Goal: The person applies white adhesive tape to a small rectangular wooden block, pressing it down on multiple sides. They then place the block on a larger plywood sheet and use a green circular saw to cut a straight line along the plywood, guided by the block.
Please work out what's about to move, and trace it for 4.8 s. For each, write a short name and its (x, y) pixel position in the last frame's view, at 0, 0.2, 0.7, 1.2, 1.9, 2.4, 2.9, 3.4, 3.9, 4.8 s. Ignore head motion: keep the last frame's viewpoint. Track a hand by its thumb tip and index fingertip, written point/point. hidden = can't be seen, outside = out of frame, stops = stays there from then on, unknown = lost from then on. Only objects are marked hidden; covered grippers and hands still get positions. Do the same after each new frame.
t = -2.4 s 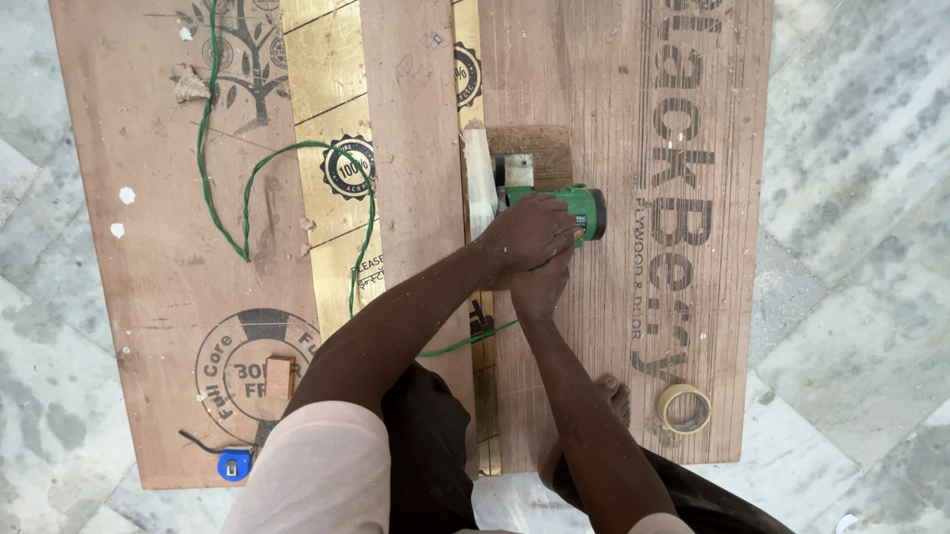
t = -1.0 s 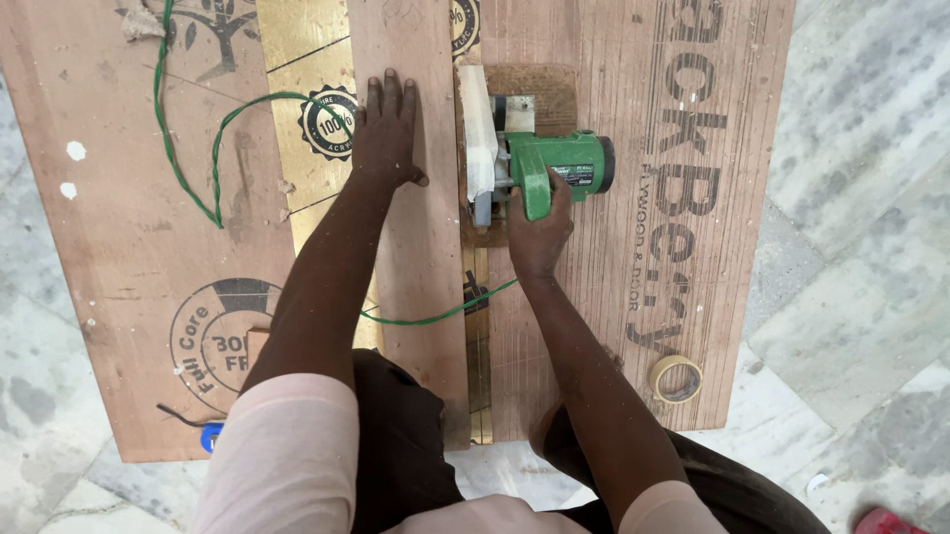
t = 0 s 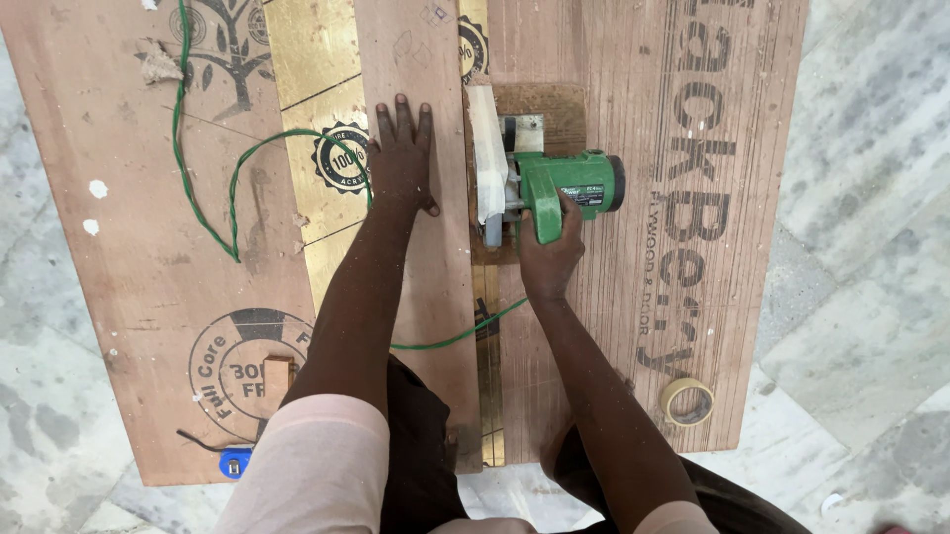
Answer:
green circular saw: (540, 178) (540, 175) (539, 168) (538, 161) (538, 151) (536, 143) (534, 135) (535, 131) (534, 124) (536, 114)
green power cord: (365, 169) (365, 169) (365, 169) (365, 169) (365, 169) (365, 169) (365, 169) (365, 169) (364, 200) (344, 76)
right hand: (527, 214)/(555, 191) (528, 211)/(555, 186) (526, 202)/(556, 182) (528, 194)/(556, 174) (528, 182)/(553, 161) (526, 176)/(552, 153) (527, 168)/(552, 144) (526, 158)/(551, 133) (524, 149)/(549, 126) (523, 136)/(551, 113)

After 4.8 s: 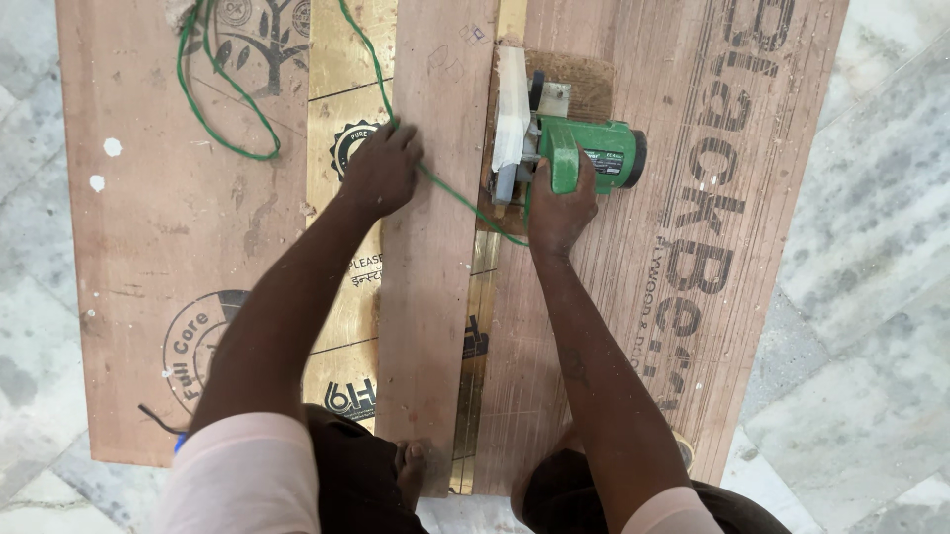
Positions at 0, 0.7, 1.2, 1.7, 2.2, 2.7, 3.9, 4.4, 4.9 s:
green circular saw: (558, 142) (563, 133) (561, 116) (565, 108) (564, 102) (562, 91) (567, 69) (569, 50) (572, 39)
green power cord: (378, 77) (378, 27) (382, 19) (374, 20) (374, 20) (374, 20) outside outside outside
left hand: (413, 171)/(418, 143) (449, 150)/(445, 40) (452, 141)/(448, 28) (453, 142)/(449, 26) (454, 142)/(447, 28) (453, 140)/(448, 24) (453, 84)/outside (461, 59)/outside (458, 58)/outside
right hand: (543, 162)/(573, 144) (549, 157)/(576, 137) (547, 153)/(577, 130) (549, 144)/(579, 119) (549, 137)/(580, 112) (550, 132)/(585, 102) (550, 105)/(585, 69) (551, 89)/(587, 54) (551, 78)/(587, 41)

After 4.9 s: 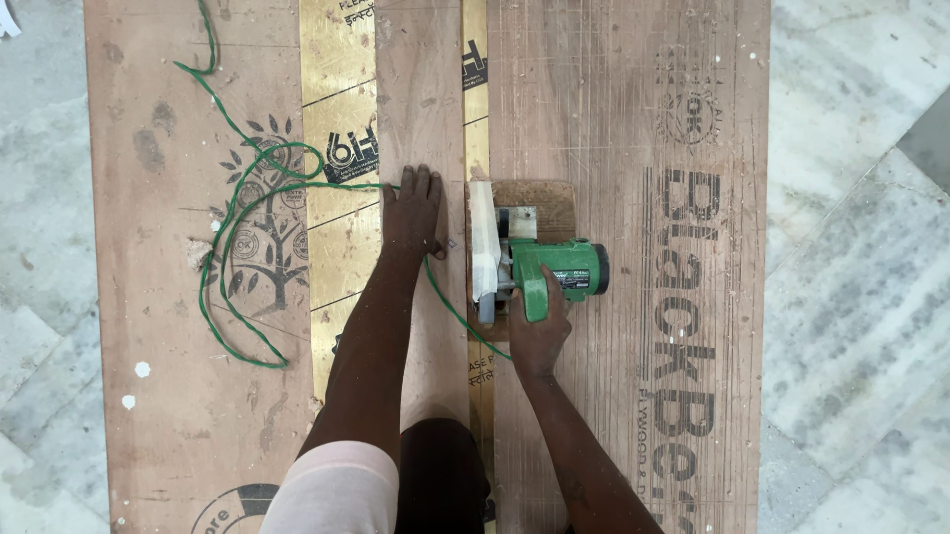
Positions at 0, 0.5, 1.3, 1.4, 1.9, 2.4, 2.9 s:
green circular saw: (528, 263) (528, 251) (529, 237) (529, 235) (528, 226) (528, 218) (529, 211)
green power cord: (362, 187) (366, 183) (368, 162) stops
left hand: (436, 258)/(433, 172) (439, 257)/(438, 163) (444, 241)/(443, 149) (444, 239)/(444, 147) (444, 230)/(446, 141) (443, 222)/(447, 134) (441, 219)/(448, 131)
right hand: (516, 294)/(542, 265) (517, 284)/(544, 254) (520, 266)/(544, 236) (520, 265)/(545, 234) (518, 255)/(544, 225) (518, 246)/(544, 217) (520, 238)/(544, 209)

